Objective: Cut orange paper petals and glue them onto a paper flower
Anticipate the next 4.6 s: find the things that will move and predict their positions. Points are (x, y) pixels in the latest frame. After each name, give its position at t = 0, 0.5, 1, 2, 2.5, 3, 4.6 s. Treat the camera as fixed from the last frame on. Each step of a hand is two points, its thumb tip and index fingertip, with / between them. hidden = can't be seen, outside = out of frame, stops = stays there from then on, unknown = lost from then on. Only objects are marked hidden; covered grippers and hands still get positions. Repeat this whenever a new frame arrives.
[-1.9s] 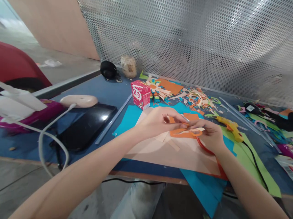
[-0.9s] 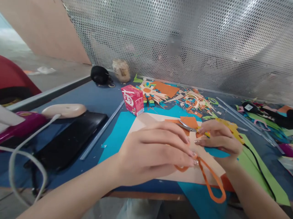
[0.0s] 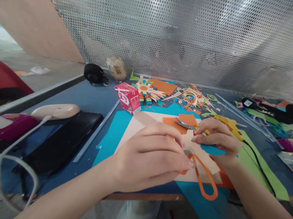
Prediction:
orange paper loop petal: (183, 172) (180, 172) (178, 179) (178, 182) (177, 180) (176, 168) hidden
left hand: (182, 169)/(194, 174) (184, 169)/(194, 172) (186, 170)/(194, 164) (187, 170)/(195, 158) (183, 167)/(195, 159) (183, 159)/(194, 156) unknown
right hand: (197, 142)/(194, 142) (197, 143)/(193, 144) (199, 146)/(193, 146) (198, 148)/(193, 147) (200, 149)/(192, 147) (194, 144)/(191, 146) (205, 144)/(201, 147)

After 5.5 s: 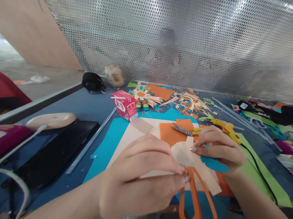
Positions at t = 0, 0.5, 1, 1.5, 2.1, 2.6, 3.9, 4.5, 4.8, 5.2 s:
cream paper flower with blue center: (187, 155) (187, 153) (189, 157) (190, 154) (178, 142) (177, 142) (187, 158) stops
orange paper loop petal: (188, 200) (187, 199) (184, 202) (178, 162) (162, 128) (159, 131) (184, 205) (181, 202) (180, 205) (178, 204)
left hand: (180, 182)/(184, 182) (179, 173)/(186, 168) (183, 183)/(195, 173) (174, 160)/(186, 151) (171, 136)/(172, 113) (172, 134)/(171, 115) (167, 180)/(181, 180) (171, 179)/(187, 177) (177, 178)/(186, 178) (178, 180)/(191, 178)
right hand: (200, 151)/(194, 154) (201, 149)/(194, 155) (199, 154)/(191, 157) (191, 151)/(188, 153) (181, 146)/(186, 149) (181, 143)/(186, 146) (199, 155)/(193, 154) (198, 156)/(193, 154) (197, 155)/(191, 156) (198, 157)/(190, 158)

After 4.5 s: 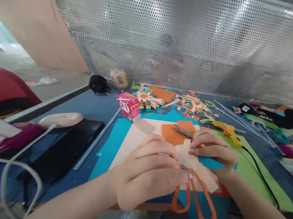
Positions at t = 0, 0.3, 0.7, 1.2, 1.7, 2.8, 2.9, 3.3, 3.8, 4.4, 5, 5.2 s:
cream paper flower with blue center: (187, 157) (187, 157) (187, 158) (188, 158) (188, 155) (190, 151) (190, 152) (188, 157) (188, 156) (188, 158) stops
orange paper loop petal: (181, 197) (180, 199) (178, 197) (178, 192) (173, 158) (177, 152) (177, 162) (180, 211) (179, 201) (178, 199) (179, 191) (178, 191)
left hand: (172, 176)/(187, 173) (178, 175)/(186, 173) (179, 177)/(191, 175) (177, 179)/(189, 173) (177, 156)/(182, 154) (169, 153)/(176, 146) (169, 157)/(178, 156) (163, 185)/(172, 175) (163, 170)/(178, 177) (178, 182)/(185, 181) (182, 177)/(195, 158) (182, 175)/(190, 134)
right hand: (198, 156)/(193, 153) (197, 154)/(191, 155) (198, 157)/(190, 156) (197, 156)/(189, 155) (188, 154)/(186, 155) (190, 148)/(188, 149) (192, 150)/(189, 150) (203, 156)/(194, 154) (203, 156)/(192, 155) (195, 155)/(188, 157) stops

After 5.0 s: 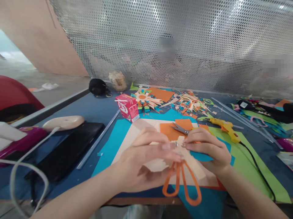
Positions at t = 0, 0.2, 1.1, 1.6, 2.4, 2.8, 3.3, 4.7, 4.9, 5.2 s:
cream paper flower with blue center: (183, 152) (183, 152) (182, 152) (183, 152) (183, 149) (182, 149) (183, 149) (183, 151) (178, 144) (183, 120)
orange paper loop petal: (172, 182) (170, 181) (170, 176) (169, 189) (172, 181) (170, 180) (169, 177) (168, 156) (163, 158) (174, 107)
left hand: (177, 170)/(185, 151) (176, 168)/(179, 128) (173, 163)/(184, 161) (164, 169)/(175, 124) (163, 163)/(182, 143) (162, 169)/(162, 141) (148, 159)/(176, 159) (166, 157)/(181, 155) unknown
right hand: (191, 151)/(185, 151) (192, 150)/(184, 152) (194, 151)/(183, 153) (196, 153)/(186, 152) (197, 148)/(189, 147) (195, 148)/(188, 148) (196, 150)/(185, 150) (190, 147)/(182, 148) (189, 144)/(183, 145) (187, 122)/(189, 116)

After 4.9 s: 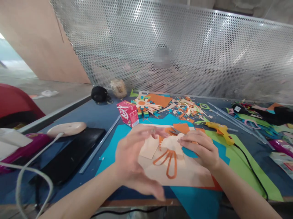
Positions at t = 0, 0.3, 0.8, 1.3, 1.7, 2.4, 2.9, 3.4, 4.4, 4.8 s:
cream paper flower with blue center: (174, 145) (179, 124) (173, 141) (168, 139) stops
orange paper loop petal: (161, 159) (172, 112) hidden hidden hidden hidden hidden hidden hidden hidden
right hand: (185, 146)/(179, 146) (184, 126)/(185, 120) (179, 130)/(179, 123) (162, 123)/(160, 120) (165, 124)/(163, 124) (182, 129)/(178, 130) (181, 137)/(177, 134) (184, 134)/(179, 136) (214, 193)/(213, 183) (200, 190)/(197, 186)

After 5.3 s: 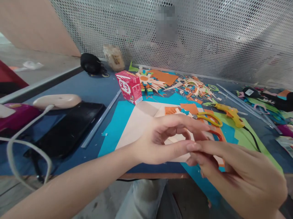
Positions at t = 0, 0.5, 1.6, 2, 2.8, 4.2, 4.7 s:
cream paper flower with blue center: (181, 111) hidden hidden hidden (180, 120) (199, 120) (200, 121)
left hand: (201, 146)/(216, 137) (202, 144)/(210, 132) (198, 139)/(211, 103) (200, 137)/(203, 92) (181, 109)/(184, 88) (192, 122)/(181, 100) (192, 122)/(184, 104)
right hand: (195, 150)/(189, 154) (200, 148)/(195, 156) (197, 142)/(196, 155) (197, 142)/(194, 152) (178, 122)/(177, 117) unknown

